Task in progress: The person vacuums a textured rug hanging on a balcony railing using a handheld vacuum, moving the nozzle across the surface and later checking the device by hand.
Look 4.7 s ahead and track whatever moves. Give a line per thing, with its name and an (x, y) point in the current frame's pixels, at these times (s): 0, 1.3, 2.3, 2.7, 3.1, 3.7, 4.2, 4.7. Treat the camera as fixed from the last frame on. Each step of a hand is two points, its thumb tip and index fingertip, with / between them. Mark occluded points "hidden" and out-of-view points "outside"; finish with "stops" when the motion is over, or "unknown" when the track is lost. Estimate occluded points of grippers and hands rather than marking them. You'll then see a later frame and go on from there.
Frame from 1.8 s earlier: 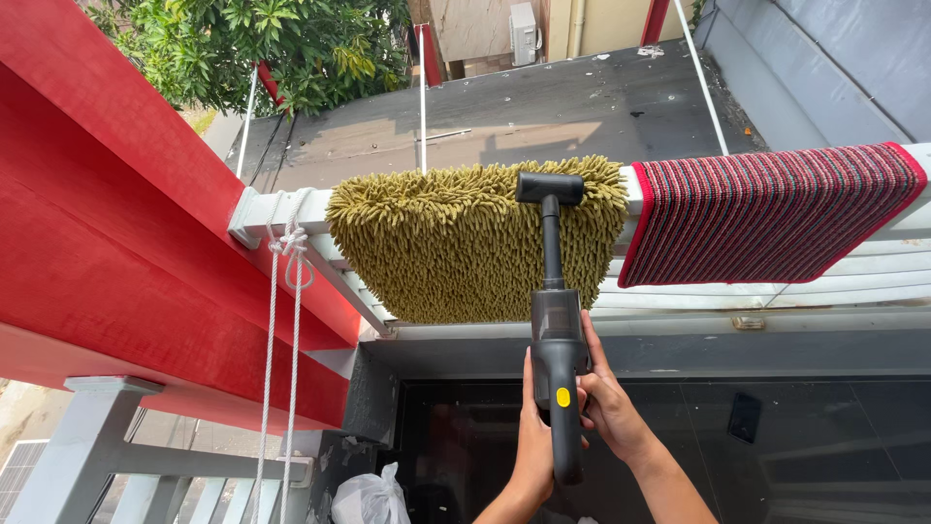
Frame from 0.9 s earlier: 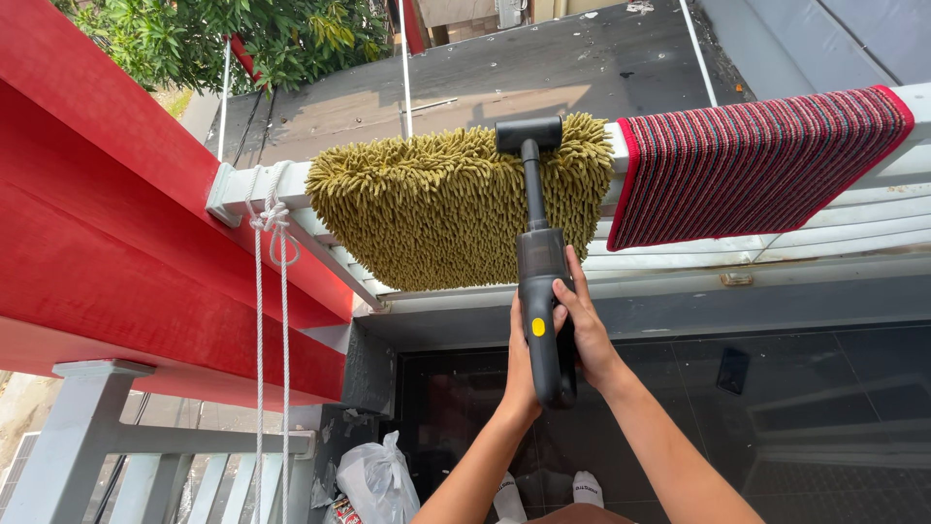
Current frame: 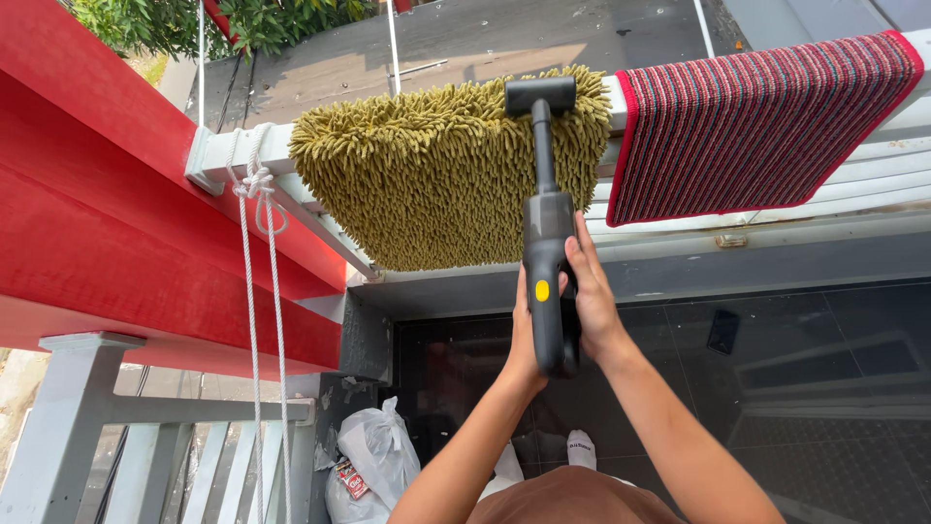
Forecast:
black handheld vacuum: (548, 223) (529, 227) (527, 249) (522, 256) (487, 242) (448, 244) (441, 254) (437, 258)
left hand: (562, 274)/(549, 247) (548, 280)/(522, 249) (496, 317)/(535, 286) (532, 353)/(506, 303) (499, 328)/(475, 286) (444, 334)/(438, 293) (439, 344)/(429, 306) (442, 347)/(430, 308)
right hand: (574, 241)/(577, 214) (557, 244)/(560, 215) (559, 263)/(555, 232) (549, 290)/(552, 243) (515, 271)/(520, 228) (471, 279)/(488, 236) (462, 288)/(478, 246) (458, 290)/(474, 245)

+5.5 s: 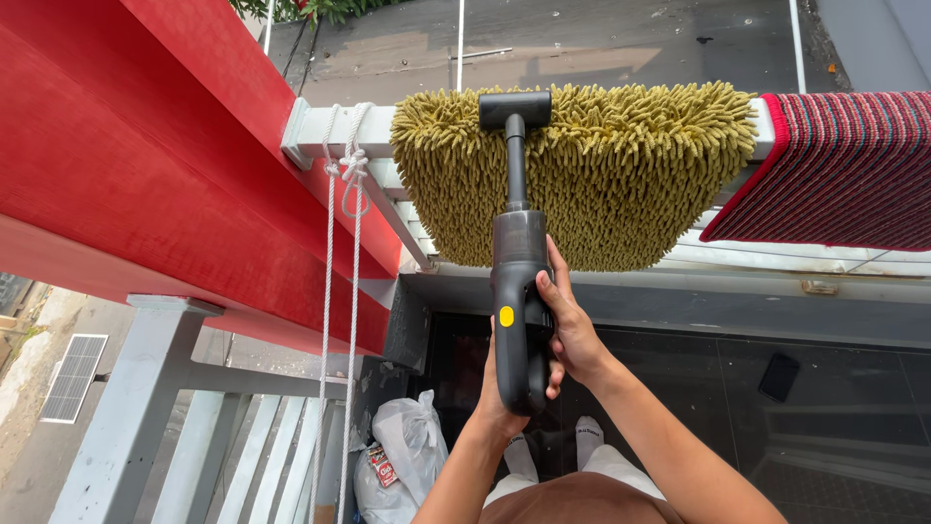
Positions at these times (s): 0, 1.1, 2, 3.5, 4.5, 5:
black handheld vacuum: (519, 243) (496, 225) (480, 262) (591, 241) (642, 249) (648, 229)
left hand: (486, 320)/(552, 328) (513, 304)/(491, 273) (497, 344)/(478, 314) (573, 306)/(583, 298) (642, 308)/(646, 309) (617, 281)/(662, 310)
right hand: (547, 273)/(549, 239) (527, 245)/(520, 217) (511, 285)/(505, 252) (605, 185)/(583, 195) (659, 251)/(664, 233) (665, 230)/(667, 215)

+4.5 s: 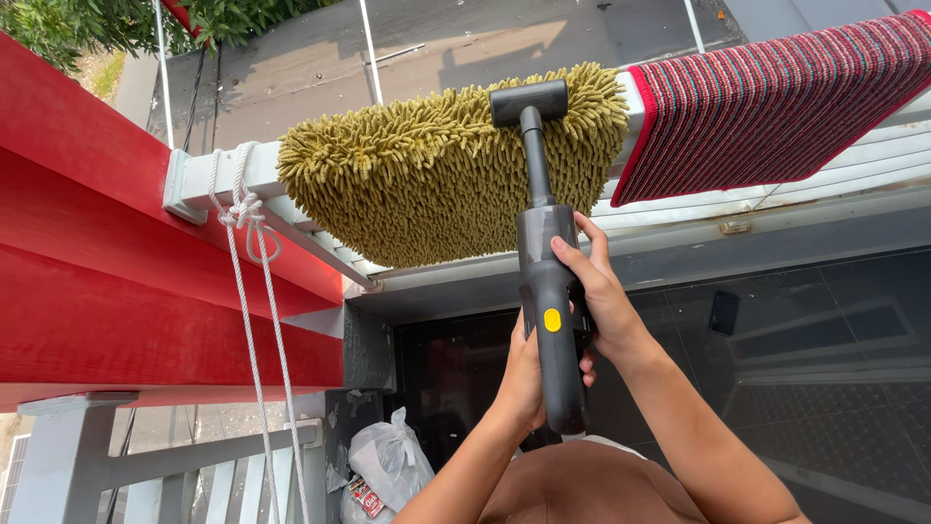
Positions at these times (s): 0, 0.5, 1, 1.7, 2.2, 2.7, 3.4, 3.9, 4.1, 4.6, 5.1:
black handheld vacuum: (547, 242) (551, 217) (549, 227) (550, 191) (563, 242) (558, 256) (531, 226) (533, 231) (541, 211) (571, 217) (577, 214)
left hand: (557, 307)/(566, 302) (532, 279)/(585, 295) (534, 288)/(579, 316) (524, 250)/(572, 251) (535, 292)/(589, 304) (531, 307)/(584, 302) (505, 278)/(559, 286) (510, 283)/(563, 278) (522, 264)/(578, 264) (544, 265)/(592, 269) (547, 262)/(602, 270)
right hand: (560, 242)/(570, 215) (564, 217)/(569, 195) (556, 309)/(582, 204) (529, 252)/(546, 201) (542, 299)/(563, 251) (540, 311)/(556, 259) (514, 281)/(527, 227) (518, 286)/(531, 233) (527, 266)/(543, 214) (547, 267)/(571, 215) (553, 266)/(577, 213)

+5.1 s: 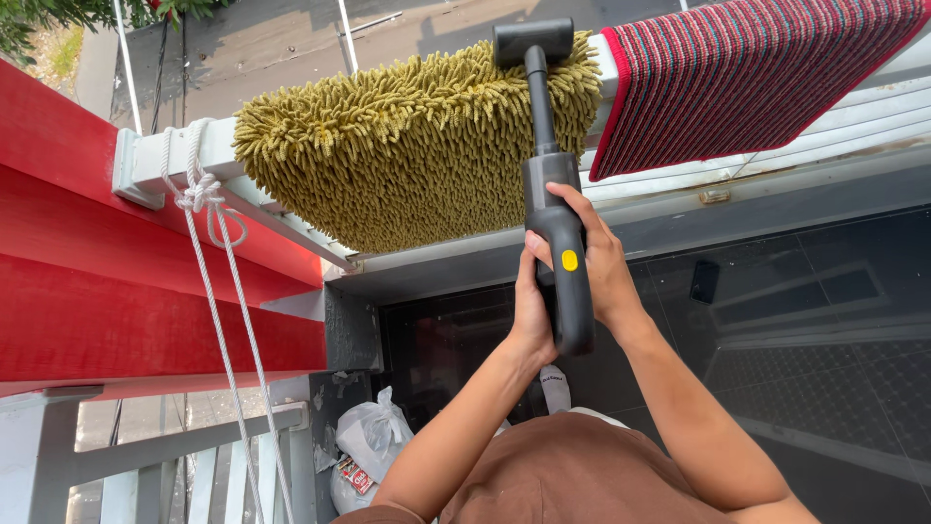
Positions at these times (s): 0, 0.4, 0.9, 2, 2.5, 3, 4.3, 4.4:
black handheld vacuum: (551, 186) (546, 230) (519, 241) (533, 236) (533, 215) (532, 197) (539, 204) (541, 205)
left hand: (525, 239)/(581, 244) (516, 283)/(572, 276) (492, 292)/(543, 286) (506, 289)/(558, 280) (506, 271)/(557, 263) (502, 255)/(554, 245) (566, 473)/(563, 465) (562, 478)/(565, 470)
right hand: (529, 240)/(550, 184) (524, 286)/(546, 228) (494, 297)/(517, 240) (509, 293)/(533, 235) (515, 274)/(536, 216) (513, 256)/(533, 194) (517, 266)/(538, 196) (517, 267)/(538, 196)

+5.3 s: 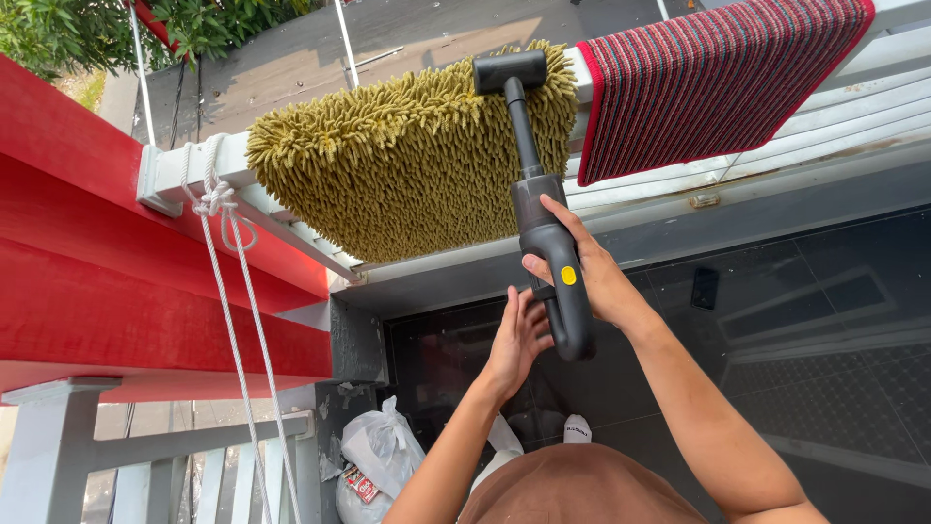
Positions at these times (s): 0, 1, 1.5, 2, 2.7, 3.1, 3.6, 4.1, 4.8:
black handheld vacuum: (540, 207) (523, 194) (525, 187) (513, 203) (471, 208) (422, 239) (505, 230) (541, 235) (446, 262)
left hand: (508, 295)/(548, 293) (500, 252)/(555, 270) (501, 247)/(556, 261) (494, 266)/(548, 278) (454, 272)/(508, 281) (416, 305)/(466, 286) (483, 291)/(539, 284) (513, 292)/(563, 293) (442, 326)/(486, 305)
right hand: (525, 264)/(545, 197) (512, 252)/(536, 191) (518, 243)/(540, 184) (511, 263)/(525, 200) (462, 269)/(481, 204) (416, 305)/(433, 233) (491, 295)/(524, 233) (522, 295)/(565, 242) (444, 327)/(461, 259)

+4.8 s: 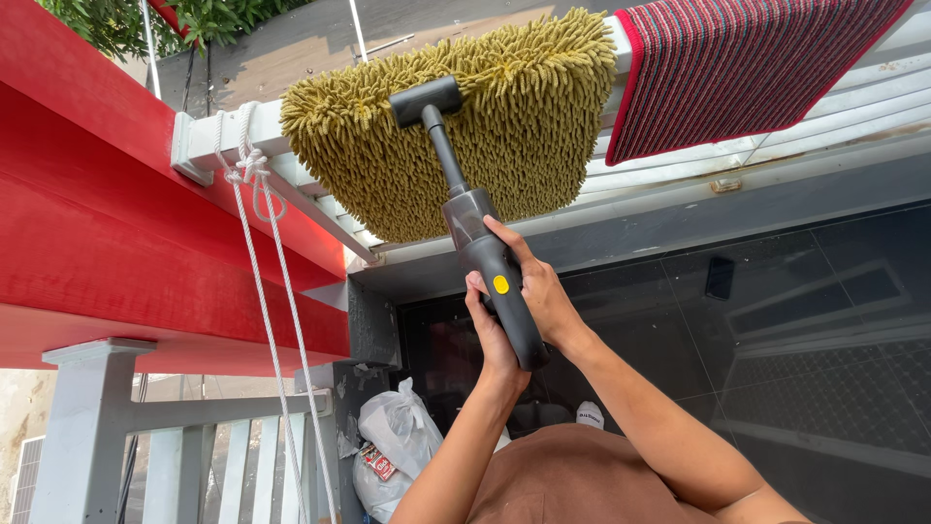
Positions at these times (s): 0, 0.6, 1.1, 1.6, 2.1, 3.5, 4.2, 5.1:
black handheld vacuum: (473, 221) (522, 208) (574, 198) (570, 203) (560, 208) (519, 219) stops
left hand: (465, 285)/(508, 268) (507, 269)/(553, 260) (547, 252)/(593, 252) (538, 260)/(586, 260) (527, 266)/(576, 267) (495, 282)/(552, 289) stops
right hand: (472, 280)/(488, 216) (520, 266)/(545, 205) (565, 248)/(598, 200) (554, 255)/(595, 197) (540, 257)/(598, 202) (505, 274)/(552, 206) stops

